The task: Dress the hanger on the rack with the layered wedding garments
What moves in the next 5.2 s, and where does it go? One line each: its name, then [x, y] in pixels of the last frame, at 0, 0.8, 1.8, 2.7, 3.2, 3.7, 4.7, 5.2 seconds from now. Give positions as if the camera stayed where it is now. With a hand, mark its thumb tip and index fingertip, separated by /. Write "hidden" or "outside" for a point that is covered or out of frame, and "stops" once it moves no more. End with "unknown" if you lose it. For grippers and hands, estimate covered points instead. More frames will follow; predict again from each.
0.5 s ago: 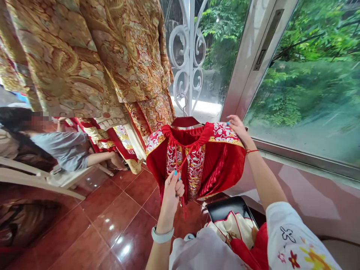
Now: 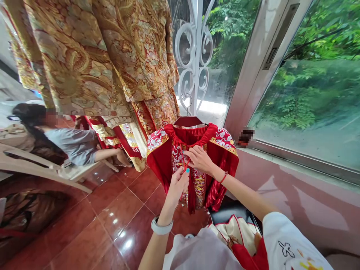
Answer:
left hand: [191, 170]/[188, 176] [175, 159]/[179, 166] [193, 137]/[193, 139] [128, 152]/[125, 154] [138, 165]/[138, 166] [179, 158]/[178, 153] [181, 145]/[174, 149] [179, 150]/[177, 150]
right hand: [183, 161]/[180, 155] [191, 152]/[180, 153] [187, 155]/[183, 156] [202, 146]/[201, 149] [206, 144]/[200, 144] [205, 142]/[199, 136] [205, 134]/[205, 131] [209, 146]/[206, 148]

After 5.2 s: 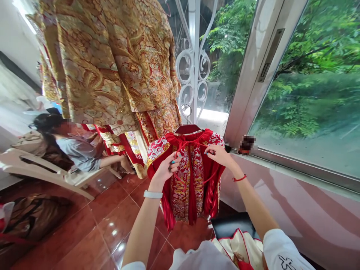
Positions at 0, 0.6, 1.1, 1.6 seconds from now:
left hand: [178, 157]/[176, 157] [186, 147]/[191, 143] [183, 145]/[186, 146] [178, 142]/[180, 145]
right hand: [208, 154]/[205, 155] [184, 149]/[185, 151] [193, 144]/[190, 149] [202, 137]/[199, 143]

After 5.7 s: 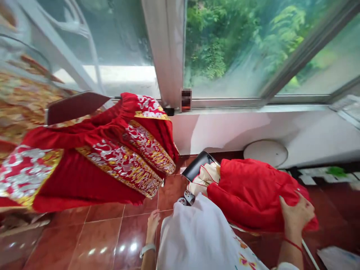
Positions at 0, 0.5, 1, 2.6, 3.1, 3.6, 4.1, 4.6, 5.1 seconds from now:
red pleated embroidered skirt: [107, 157] [107, 157] [107, 157] [107, 157] [113, 160] [113, 166] [120, 171] [121, 165] [132, 160]
red and gold embroidered jacket: [260, 195] [260, 197] hidden outside outside outside [8, 253] [17, 236] [75, 204]
dark wooden hanger: [78, 106] [78, 106] [78, 106] [78, 106] [78, 108] [70, 112] [73, 114] [70, 115] [73, 113]
left hand: [161, 212]/[160, 212] [171, 193]/[171, 191] [156, 198]/[156, 192] outside unknown
right hand: [278, 193]/[292, 192] [299, 200]/[301, 204] unknown

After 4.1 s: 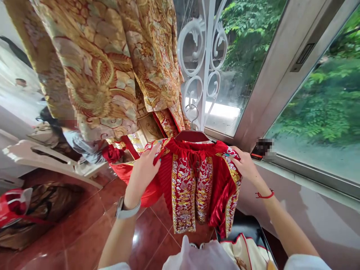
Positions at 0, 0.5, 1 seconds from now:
red pleated embroidered skirt: [194, 184] [195, 179] [200, 179]
red and gold embroidered jacket: [138, 184] [144, 179] [161, 181]
left hand: [157, 160]/[160, 144] [162, 160]/[158, 144] [172, 138]/[164, 132]

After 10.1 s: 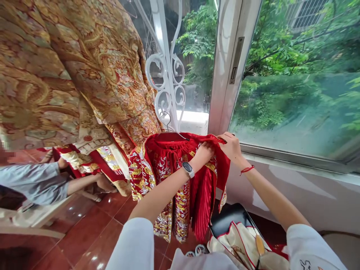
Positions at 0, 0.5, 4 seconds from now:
red pleated embroidered skirt: [183, 191] [173, 166] hidden
red and gold embroidered jacket: [147, 171] [146, 173] [178, 175]
left hand: [215, 154]/[212, 151] [203, 164]/[205, 161] [196, 259]/[194, 254]
right hand: [220, 140]/[215, 141] [212, 161]/[205, 152] [201, 257]/[197, 243]

